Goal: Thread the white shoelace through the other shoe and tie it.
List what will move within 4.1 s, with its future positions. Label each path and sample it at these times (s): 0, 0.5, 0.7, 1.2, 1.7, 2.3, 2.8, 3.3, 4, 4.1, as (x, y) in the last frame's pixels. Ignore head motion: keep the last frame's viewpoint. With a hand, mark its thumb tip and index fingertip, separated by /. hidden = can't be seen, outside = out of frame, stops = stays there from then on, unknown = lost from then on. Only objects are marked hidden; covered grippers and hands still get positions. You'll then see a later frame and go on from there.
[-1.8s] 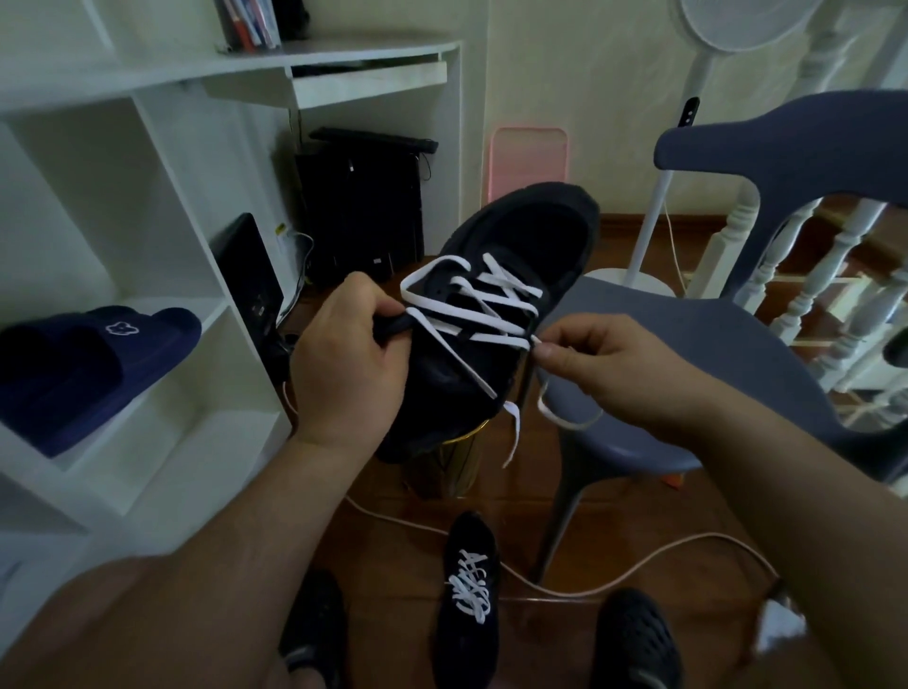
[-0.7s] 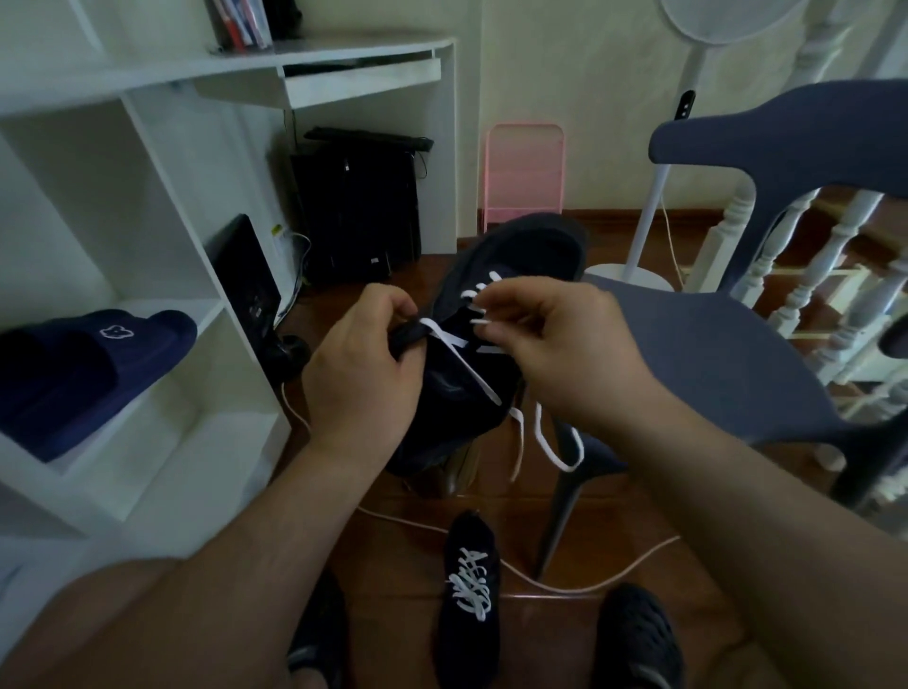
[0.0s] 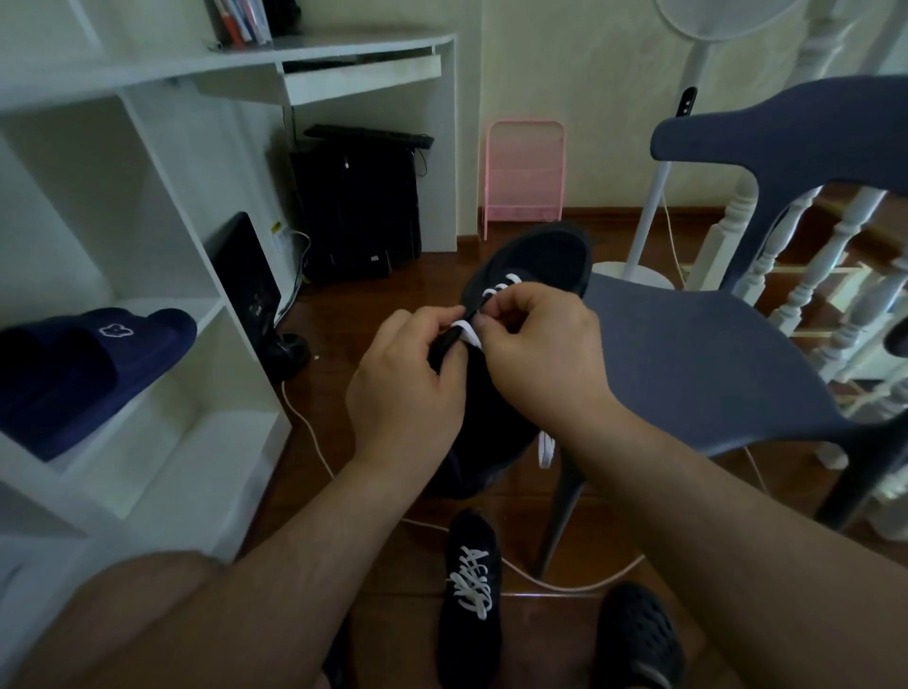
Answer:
black sneaker: (485, 372) (494, 372) (496, 377) (461, 353) (482, 339) (503, 349) (527, 299) (511, 336) (510, 352) (519, 347)
white shoelace: (471, 327) (475, 335) (483, 323) (460, 307) (478, 286) (490, 310) (525, 266) (500, 303) (493, 313) (502, 307)
left hand: (456, 335)/(459, 310) (458, 350)/(467, 288) (461, 355)/(477, 297) (408, 337)/(400, 267) (440, 304)/(417, 274) (435, 324)/(436, 318) (411, 359)/(407, 361) (469, 341)/(463, 345) (463, 354)/(455, 373) (443, 381)/(426, 397)
right hand: (478, 311)/(475, 323) (487, 313)/(481, 288) (494, 313)/(510, 274) (487, 321)/(513, 329) (530, 301)/(538, 293) (546, 300)/(557, 310) (590, 264)/(609, 273) (556, 289)/(575, 304) (549, 298)/(572, 318) (565, 290)/(588, 308)

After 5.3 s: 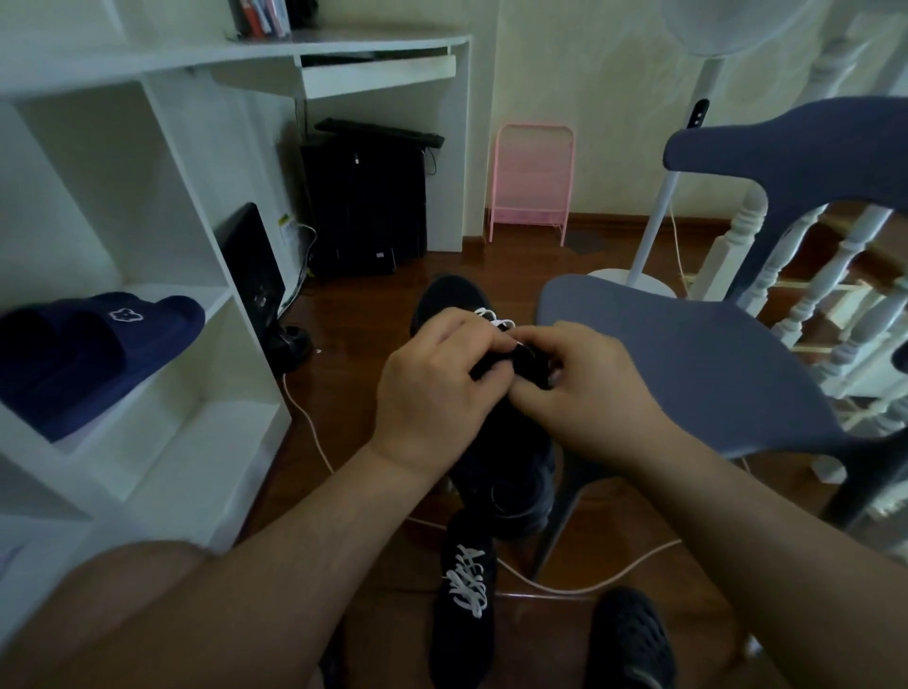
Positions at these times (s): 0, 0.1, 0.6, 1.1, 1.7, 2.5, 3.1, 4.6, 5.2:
black sneaker: (497, 412) (511, 416) (513, 356) (513, 358) (508, 373) (509, 380) (513, 396) (498, 403) (507, 372)
white shoelace: (495, 321) (500, 325) (502, 302) (498, 306) (491, 313) (485, 318) (471, 360) (499, 358) (490, 307)
left hand: (498, 355)/(499, 343) (512, 364)/(514, 349) (485, 344)/(498, 329) (482, 339)/(496, 330) (489, 341)/(498, 330) (495, 339)/(510, 327) (439, 305)/(460, 301) (504, 338)/(491, 321) (492, 317)/(451, 338)
right hand: (517, 372)/(493, 343) (530, 367)/(516, 351) (571, 340)/(560, 330) (555, 331)/(552, 332) (554, 351)/(548, 350) (541, 344)/(537, 329) (543, 343)/(532, 330) (518, 350)/(505, 319) (551, 321)/(553, 280)

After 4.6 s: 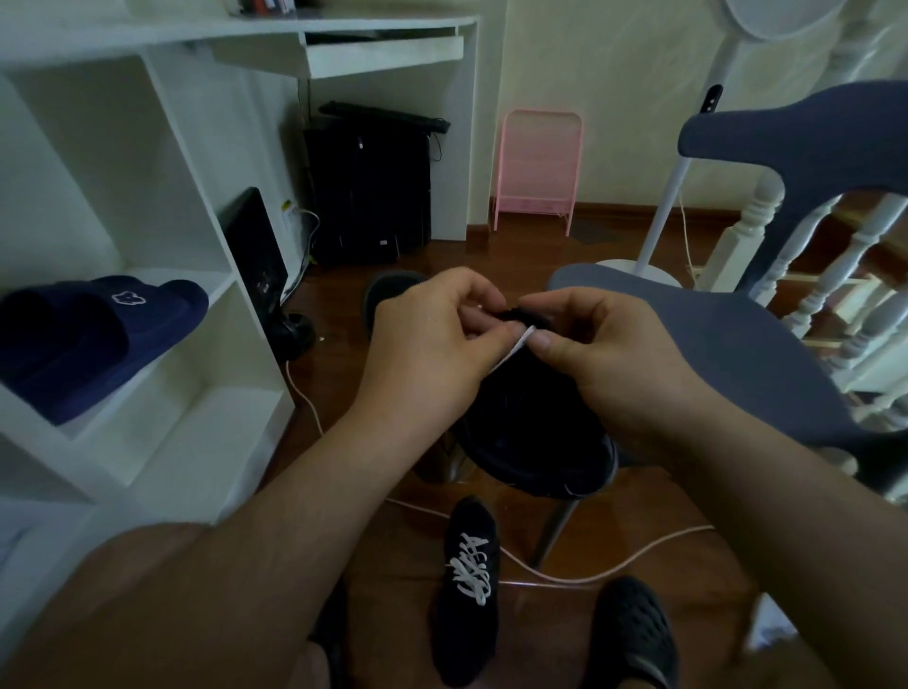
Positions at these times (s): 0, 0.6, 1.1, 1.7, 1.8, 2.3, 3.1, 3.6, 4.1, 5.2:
black sneaker: (511, 391) (520, 360) (504, 314) (487, 305) (480, 315) (492, 331) (470, 325) (484, 386) (504, 413) (492, 371)
white shoelace: (514, 345) (505, 292) (500, 263) (492, 270) (487, 275) (509, 302) (489, 295) (523, 349) (490, 349) (498, 312)
left hand: (519, 324)/(506, 307) (507, 302)/(463, 324) (451, 304)/(454, 312) (433, 296)/(431, 314) (429, 297)/(425, 317) (442, 309)/(438, 314) (411, 292)/(401, 292) (455, 327)/(457, 340) (485, 341)/(497, 364) (451, 345)/(443, 298)
right hand: (533, 337)/(520, 304) (567, 307)/(569, 265) (556, 295)/(555, 261) (659, 255)/(630, 260) (672, 256)/(640, 253) (556, 339)/(564, 363) (583, 360)/(586, 378) (567, 309)/(532, 298) (496, 344)/(497, 356) (518, 302)/(533, 311)

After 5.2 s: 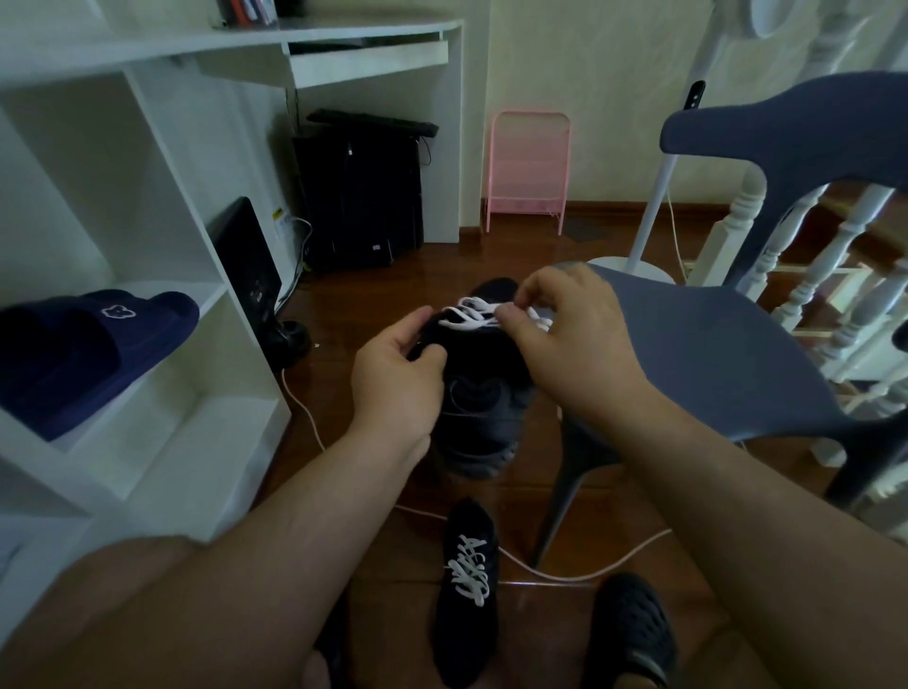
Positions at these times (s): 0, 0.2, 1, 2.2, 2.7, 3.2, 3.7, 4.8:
black sneaker: (480, 372) (466, 348) (484, 331) (350, 437) (349, 527) stops
white shoelace: (480, 314) (469, 294) (487, 286) (357, 407) (361, 511) (364, 543) stops
left hand: (436, 348)/(427, 302) (425, 337)/(408, 287) (425, 313)/(444, 331) (318, 430)/(319, 447) (319, 546)/(315, 555) (307, 567)/(309, 575) (350, 524)/(357, 525) (354, 533)/(353, 533)
right hand: (499, 303)/(514, 312) (503, 350)/(542, 384) (541, 319)/(545, 350) (375, 434)/(383, 408) (392, 519)/(376, 527) (433, 521)/(425, 518) (375, 521)/(370, 519) (379, 537)/(374, 537)

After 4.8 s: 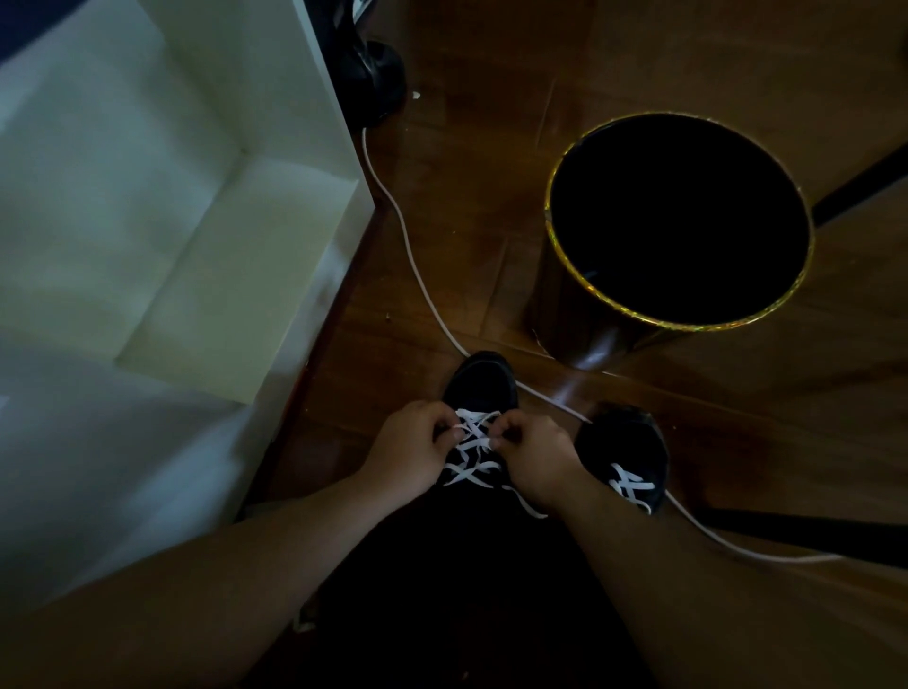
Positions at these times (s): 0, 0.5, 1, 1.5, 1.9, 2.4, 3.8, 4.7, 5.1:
white shoelace: (472, 445) (467, 445) (467, 446) (470, 447) (469, 446) (467, 442) (455, 440) stops
left hand: (460, 425)/(458, 423) (438, 435)/(438, 427) (443, 431)/(437, 442) (443, 426)/(428, 430) (459, 459)/(456, 449) (432, 452)/(432, 456) (431, 439)/(436, 443) (425, 468)/(433, 468) (409, 474)/(427, 460)
right hand: (496, 440)/(490, 439) (507, 445)/(494, 442) (500, 437)/(499, 441) (509, 426)/(519, 432) (491, 451)/(483, 450) (521, 453)/(514, 451) (481, 433)/(472, 443) (476, 460)/(470, 466) (490, 459)/(485, 451)

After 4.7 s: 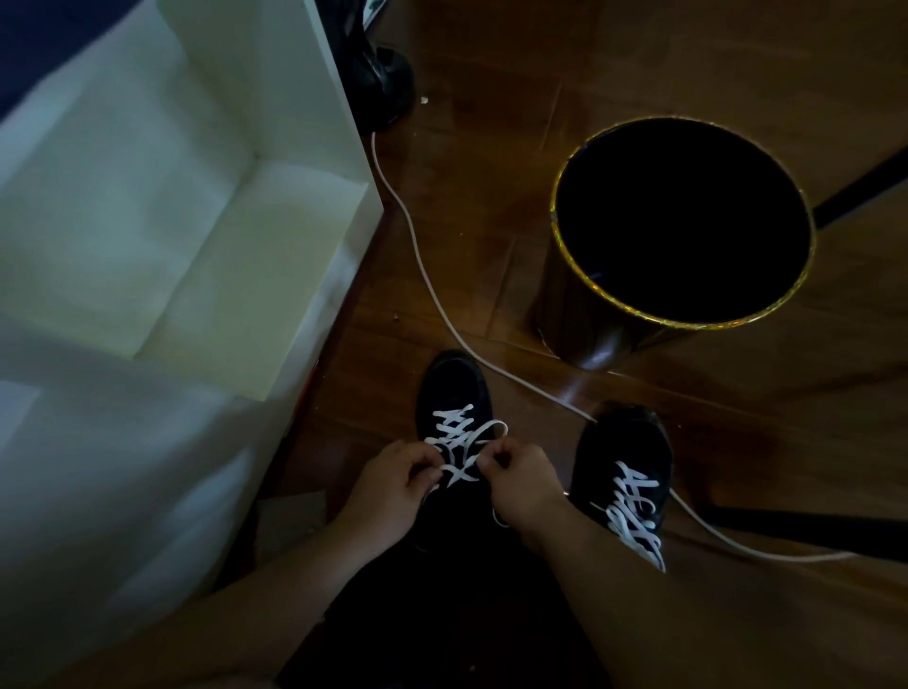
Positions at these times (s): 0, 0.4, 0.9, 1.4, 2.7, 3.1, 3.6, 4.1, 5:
left hand: (433, 464)/(440, 464) (417, 469)/(435, 456) (412, 466)/(411, 462) (434, 451)/(439, 454) (415, 445)/(416, 450) (392, 455)/(391, 455) (400, 446)/(402, 444) (411, 475)/(407, 497) (423, 429)/(433, 442)
right hand: (482, 456)/(477, 462) (496, 456)/(491, 448) (502, 453)/(503, 451) (476, 450)/(482, 458) (503, 455)/(507, 453) (524, 477)/(523, 438) (538, 497)/(526, 466) (515, 482)/(522, 494) (485, 446)/(479, 472)

